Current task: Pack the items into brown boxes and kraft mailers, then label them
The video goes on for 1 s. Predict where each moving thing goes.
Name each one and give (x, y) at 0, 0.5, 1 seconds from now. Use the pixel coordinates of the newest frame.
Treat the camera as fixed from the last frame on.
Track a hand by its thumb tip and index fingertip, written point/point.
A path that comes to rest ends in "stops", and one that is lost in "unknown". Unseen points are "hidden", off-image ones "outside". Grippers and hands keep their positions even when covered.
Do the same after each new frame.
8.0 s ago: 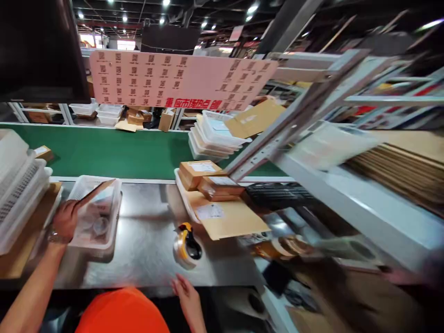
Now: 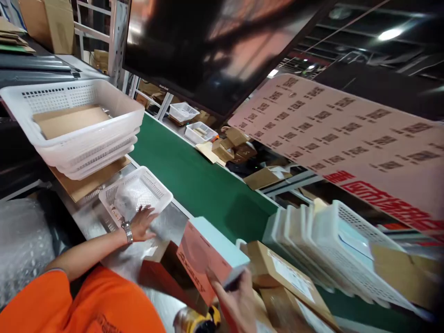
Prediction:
pink and light blue product box: (210, 258) (178, 274) (181, 273)
clear bag of round items: (128, 201) (130, 211) (129, 209)
left hand: (152, 238)/(156, 215) (126, 212)/(124, 208) (125, 211)/(123, 208)
right hand: (206, 270)/(220, 262) (182, 274)/(182, 259) (144, 247)/(144, 241)

